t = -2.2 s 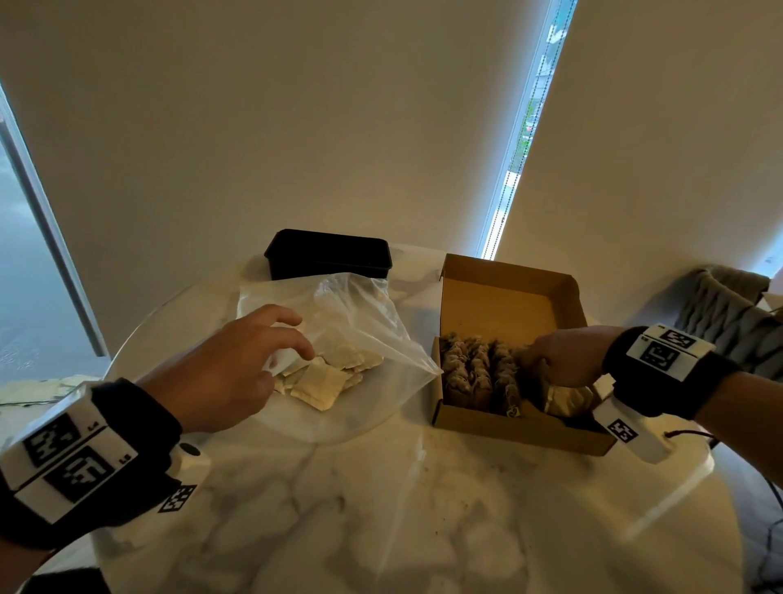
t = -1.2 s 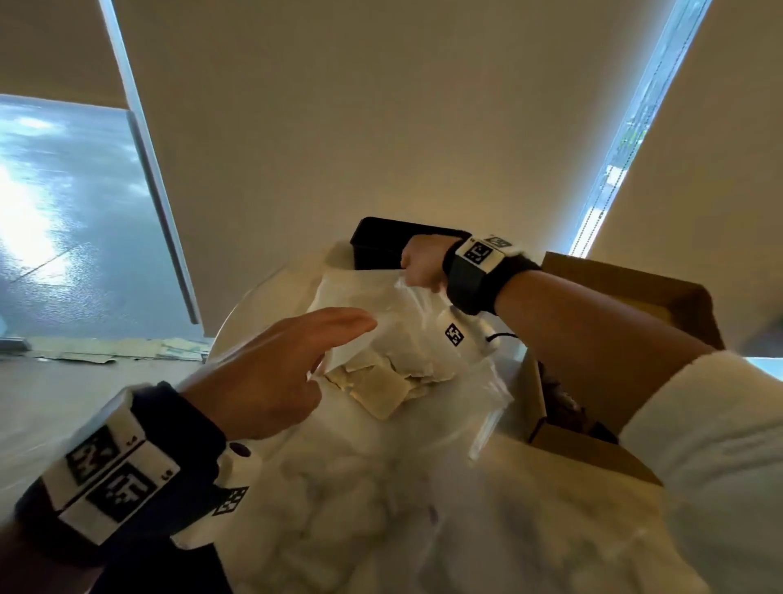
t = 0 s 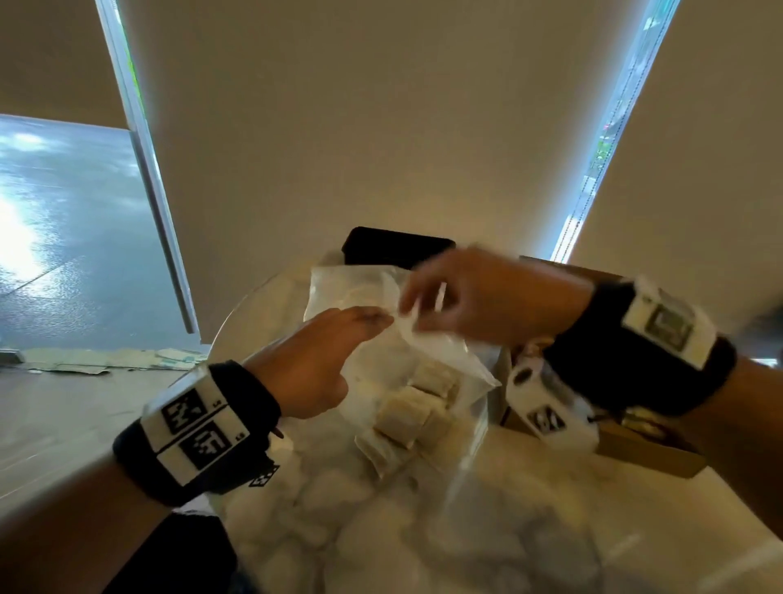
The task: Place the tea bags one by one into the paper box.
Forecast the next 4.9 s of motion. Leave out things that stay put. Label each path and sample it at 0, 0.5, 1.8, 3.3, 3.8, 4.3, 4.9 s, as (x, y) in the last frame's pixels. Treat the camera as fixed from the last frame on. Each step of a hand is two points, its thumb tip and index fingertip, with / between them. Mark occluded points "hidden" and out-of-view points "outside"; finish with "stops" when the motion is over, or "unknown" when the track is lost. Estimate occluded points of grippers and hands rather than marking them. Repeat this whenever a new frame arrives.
bunch of cream tea bags: (398, 429) (384, 441) (510, 347) stops
cream tea bag: hidden hidden (552, 327) (653, 413) (646, 407) hidden hidden
cream tea bag: hidden hidden hidden hidden (532, 354) (541, 352) (557, 350)
left hand: (340, 370)/(392, 304) (347, 378)/(393, 311) (514, 309)/(536, 323) (511, 330)/(536, 327) (521, 335)/(533, 315) (530, 333)/(540, 329) (530, 341)/(540, 355)
right hand: (408, 323)/(398, 311) (386, 452)/(394, 438) (555, 330)/(562, 290) (652, 401)/(644, 389) (647, 415)/(638, 373) (585, 354)/(574, 352) (560, 333)/(554, 330)

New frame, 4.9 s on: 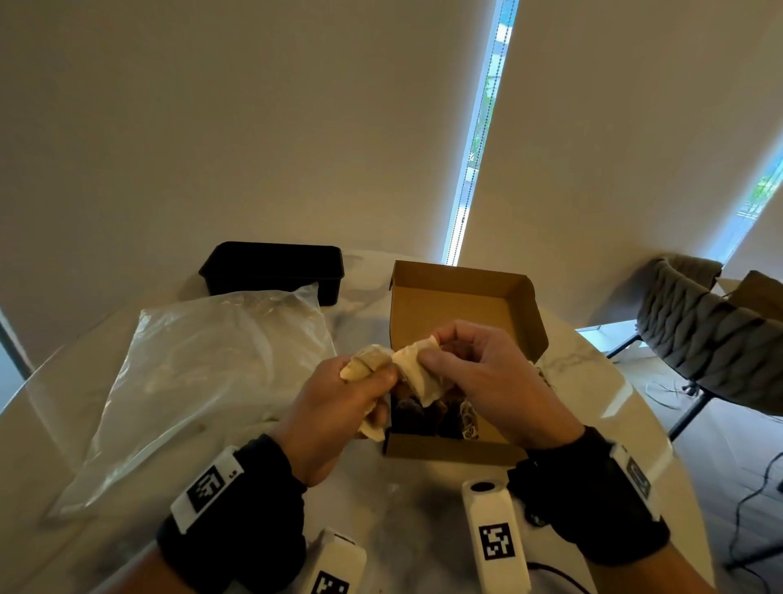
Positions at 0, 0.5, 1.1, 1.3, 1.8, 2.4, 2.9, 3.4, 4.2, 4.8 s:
bunch of cream tea bags: (367, 380) (374, 383) (379, 394) (384, 390) hidden hidden hidden hidden hidden hidden
cream tea bag: (420, 369) (471, 370) (523, 410) (522, 408) (520, 407) hidden hidden hidden hidden hidden
cream tea bag: hidden hidden hidden (388, 370) (403, 383) (424, 383) (528, 417) (526, 413) hidden hidden
cream tea bag: hidden hidden hidden hidden (376, 442) (385, 450) (385, 425) (398, 407) (416, 398) (527, 409)
left hand: (392, 362)/(404, 377) (403, 373)/(418, 372) (389, 369)/(404, 372) (402, 367)/(410, 374) (409, 379)/(418, 383) (425, 387)/(429, 387) (382, 423)/(407, 386) (408, 417)/(411, 358) (413, 389)/(403, 364) (242, 457)/(251, 443)
right hand: (419, 351)/(415, 347) (477, 370)/(475, 370) (524, 417)/(520, 385) (523, 412)/(525, 383) (523, 415)/(522, 377) (432, 395)/(431, 400) (535, 409)/(532, 410) (518, 427)/(512, 382) (412, 420)/(406, 405) (526, 405)/(527, 406)

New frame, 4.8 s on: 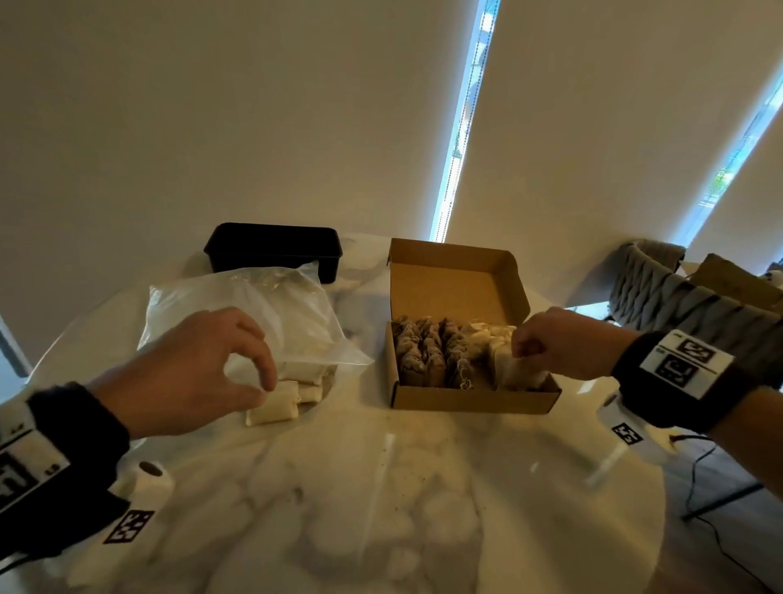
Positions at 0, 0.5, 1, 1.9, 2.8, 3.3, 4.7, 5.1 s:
bunch of cream tea bags: (284, 396) (284, 396) (284, 396) (280, 418) (303, 394) (418, 315) (370, 324) (379, 329)
left hand: (273, 402)/(281, 388) (217, 430)/(260, 393) (181, 417)/(239, 315) (239, 397)/(249, 281) (266, 407)/(283, 350) (422, 280)/(443, 292) (395, 292)/(397, 306) (419, 317)/(416, 323)
right hand: (513, 361)/(514, 362) (497, 386)/(484, 378) (494, 379)/(484, 376) (270, 415)/(269, 382) (295, 408)/(274, 371) (401, 311)/(395, 284) (418, 307)/(417, 312) (440, 307)/(423, 310)

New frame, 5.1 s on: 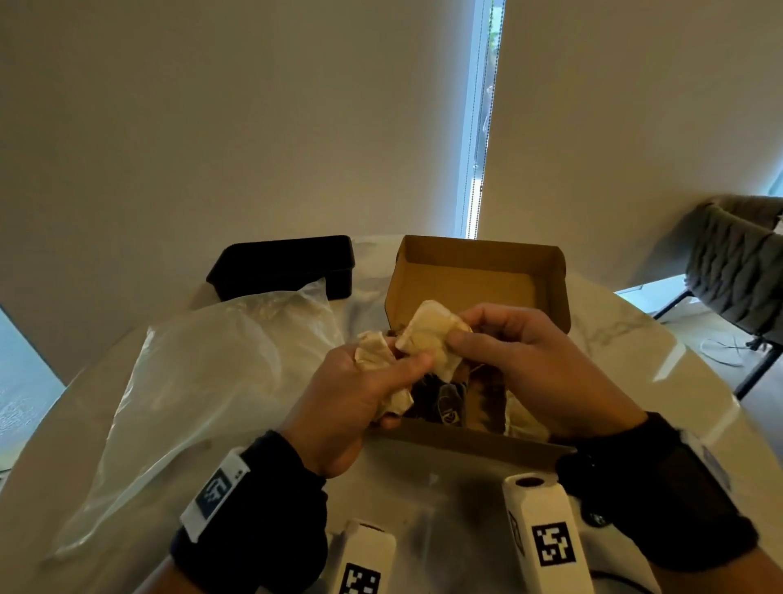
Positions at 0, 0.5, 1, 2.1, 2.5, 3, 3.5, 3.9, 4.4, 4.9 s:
bunch of cream tea bags: (382, 370) (390, 375) (395, 377) (395, 383) (390, 383) (330, 356) (352, 364) (367, 378) (364, 378) (353, 358)
cream tea bag: (433, 337) (535, 371) (529, 412) hidden hidden hidden hidden hidden hidden hidden
cream tea bag: hidden hidden hidden (402, 337) (415, 339) (461, 289) (405, 331) (471, 368) (533, 408) (523, 413)
left hand: (431, 353)/(431, 356) (438, 365)/(440, 371) (438, 367)/(433, 357) (415, 348)/(421, 351) (426, 347)/(437, 347) (375, 333)/(378, 320) (404, 335)/(406, 336) (413, 350)/(415, 357) (390, 326)/(398, 337) (362, 368)/(372, 318)
right hand: (456, 338)/(437, 340) (531, 369)/(547, 381) (510, 422)/(491, 396) (433, 325)/(425, 312) (427, 341)/(420, 331) (486, 290)/(481, 287) (412, 363)/(398, 311) (471, 348)/(470, 350) (528, 413)/(522, 397) (521, 418)/(499, 433)

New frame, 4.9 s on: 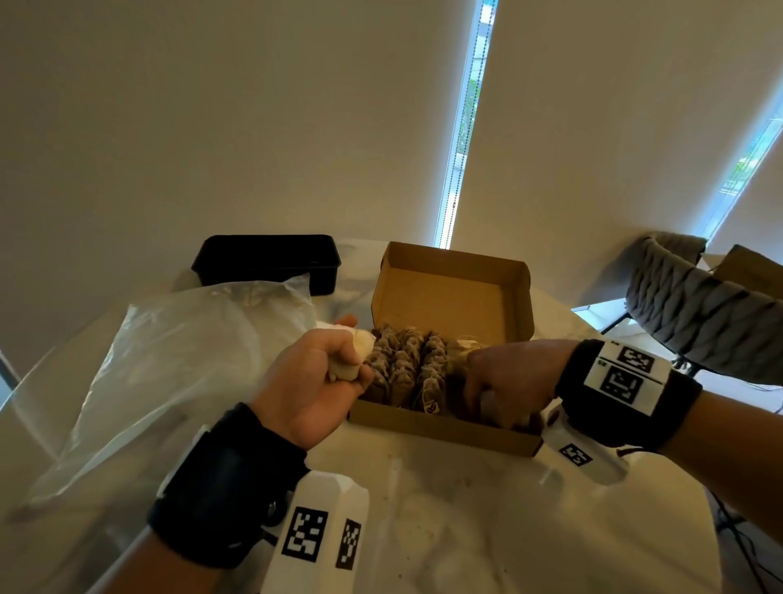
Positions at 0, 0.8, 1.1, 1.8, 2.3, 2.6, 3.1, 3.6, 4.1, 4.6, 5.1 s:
bunch of cream tea bags: (347, 349) (387, 363) (399, 384) hidden hidden hidden hidden hidden hidden hidden hidden
cream tea bag with string and tag: hidden hidden hidden (462, 293) (489, 257) (508, 242) (391, 334) (330, 296) (418, 326) (535, 347) (536, 378)
cream tea bag with string and tag: hidden hidden hidden (363, 381) (362, 362) (347, 341) (361, 385) (318, 354) (390, 387) hidden hidden
left hand: (355, 358)/(366, 313) (404, 366)/(399, 319) (414, 389)/(410, 324) (372, 367)/(398, 343) (376, 343)/(395, 321) (352, 320)/(373, 295) (405, 328)/(409, 336) (332, 299)/(343, 308) (418, 329)/(428, 335) (515, 381)/(512, 376) (493, 410)/(481, 387)
right hand: (490, 410)/(470, 423) (433, 338)/(418, 334) (393, 357)/(387, 368) (483, 286)/(469, 292) (504, 255)/(489, 258) (516, 246)/(500, 246) (401, 315)/(396, 321) (491, 297)/(468, 306) (498, 327)/(493, 310) (562, 342)/(569, 313) (561, 368)/(565, 372)

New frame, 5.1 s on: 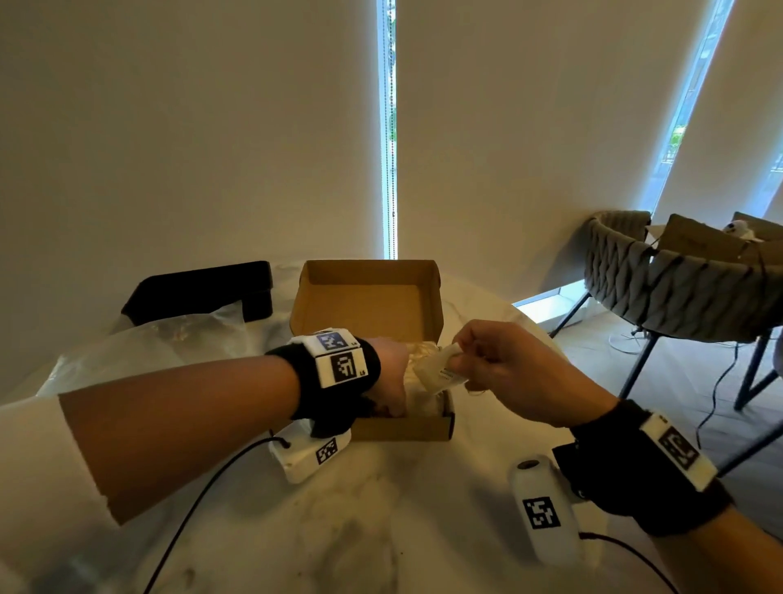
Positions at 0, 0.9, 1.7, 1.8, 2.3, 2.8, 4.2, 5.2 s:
cream tea bag with string and tag: (437, 369) (415, 394) (418, 399) (418, 399) (418, 399) (418, 399) hidden hidden
cream tea bag with string and tag: hidden hidden (310, 337) (288, 342) (273, 364) (282, 361) (427, 367) (421, 384)
left hand: (405, 404)/(398, 384) (401, 391)/(392, 391) (356, 331)/(352, 307) (320, 322)/(326, 313) (289, 373)/(304, 344) (296, 370)/(314, 355) (403, 395)/(405, 388) (404, 383)/(412, 373)
right hand: (443, 355)/(445, 359) (411, 386)/(403, 383) (332, 342)/(327, 329) (327, 342)/(320, 334) (375, 255)/(371, 255) (409, 235)/(398, 233) (434, 359)/(432, 360) (427, 376)/(414, 374)

